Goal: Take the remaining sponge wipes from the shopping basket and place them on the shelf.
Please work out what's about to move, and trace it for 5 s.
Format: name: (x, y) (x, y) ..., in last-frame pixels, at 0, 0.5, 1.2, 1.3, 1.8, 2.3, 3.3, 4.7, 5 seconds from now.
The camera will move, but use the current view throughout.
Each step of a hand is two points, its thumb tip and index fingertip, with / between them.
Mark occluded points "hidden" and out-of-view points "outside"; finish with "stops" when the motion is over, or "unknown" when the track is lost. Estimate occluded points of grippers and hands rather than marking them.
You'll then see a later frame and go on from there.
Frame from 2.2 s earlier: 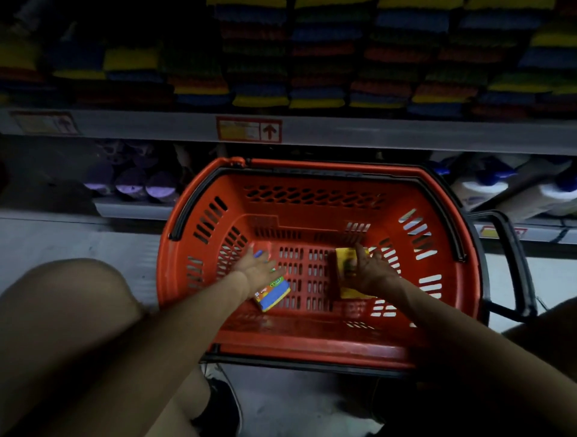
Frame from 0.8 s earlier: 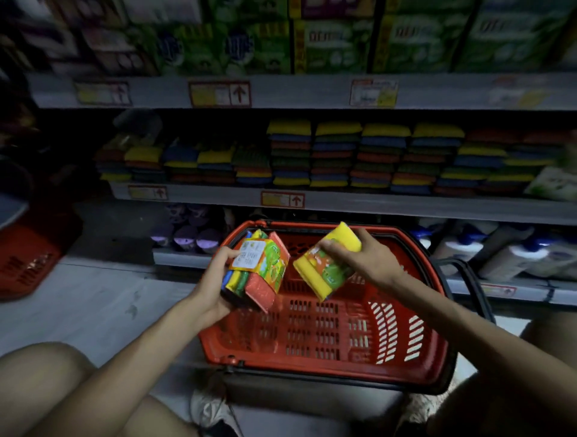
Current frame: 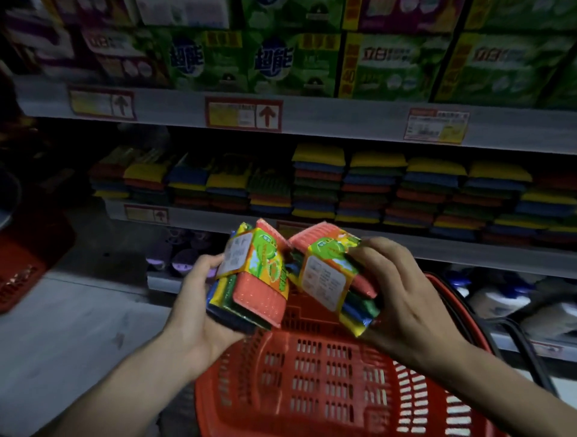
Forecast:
multicolored sponge wipe pack: (251, 276) (225, 270) (240, 270) (244, 271) (252, 251) (226, 213) (238, 172) (265, 168) (266, 167)
multicolored sponge wipe pack: (332, 275) (309, 276) (318, 287) (323, 291) (371, 290) (292, 317) (249, 261) (273, 239) (272, 238)
left hand: (232, 256)/(259, 265) (204, 244)/(243, 256) (215, 241)/(261, 256) (214, 237)/(265, 255) (229, 248)/(228, 230) (197, 205)/(209, 212) (209, 180)/(221, 185) (243, 189)/(233, 181) (243, 191)/(233, 181)
right hand: (339, 310)/(354, 248) (304, 315)/(332, 250) (317, 316)/(348, 245) (327, 321)/(327, 257) (368, 264)/(386, 250) (280, 309)/(278, 239) (242, 252)/(264, 192) (255, 226)/(290, 182) (254, 221)/(292, 181)

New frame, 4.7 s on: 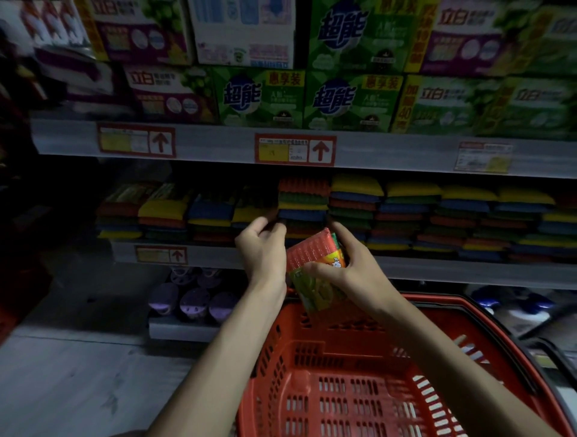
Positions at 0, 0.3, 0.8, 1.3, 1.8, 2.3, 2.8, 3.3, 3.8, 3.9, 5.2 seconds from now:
multicolored sponge wipe pack: (322, 275) (321, 274) (330, 281) (297, 284) (251, 277) (215, 211) (226, 204) (244, 197) (247, 199) stops
left hand: (280, 223)/(265, 215) (280, 224)/(264, 214) (274, 232)/(272, 220) (268, 263)/(257, 230) (229, 264)/(219, 239) (189, 235)/(187, 232) (206, 222)/(206, 226) (216, 197)/(223, 205) (231, 215)/(221, 206) (229, 217)/(221, 208) (232, 224)/(233, 220)
right hand: (305, 263)/(330, 214) (304, 257)/(332, 212) (315, 270)/(344, 222) (277, 285)/(304, 217) (244, 274)/(257, 219) (231, 264)/(229, 245) (238, 267)/(243, 224) (257, 241)/(275, 201) (256, 238)/(280, 201) (258, 238)/(279, 203) (318, 225)/(320, 225)

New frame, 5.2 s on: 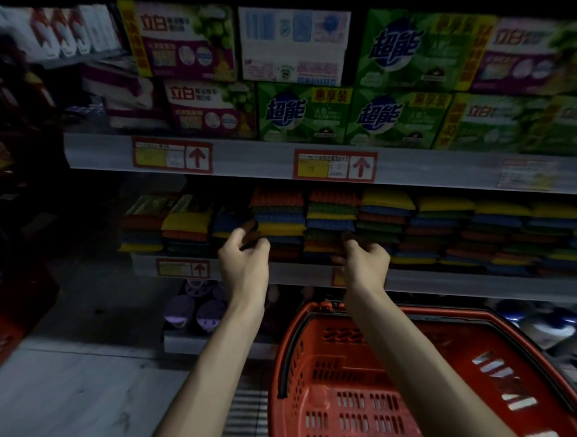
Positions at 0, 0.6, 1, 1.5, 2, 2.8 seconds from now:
left hand: (262, 239)/(263, 235) (263, 244)/(247, 229) (262, 238)/(245, 226) (260, 243)/(243, 224) (270, 276)/(269, 242) (287, 293)/(283, 255)
right hand: (348, 240)/(349, 240) (308, 246)/(307, 233) (301, 247)/(305, 225) (300, 253)/(311, 223) (295, 286)/(291, 243) (313, 298)/(318, 245)

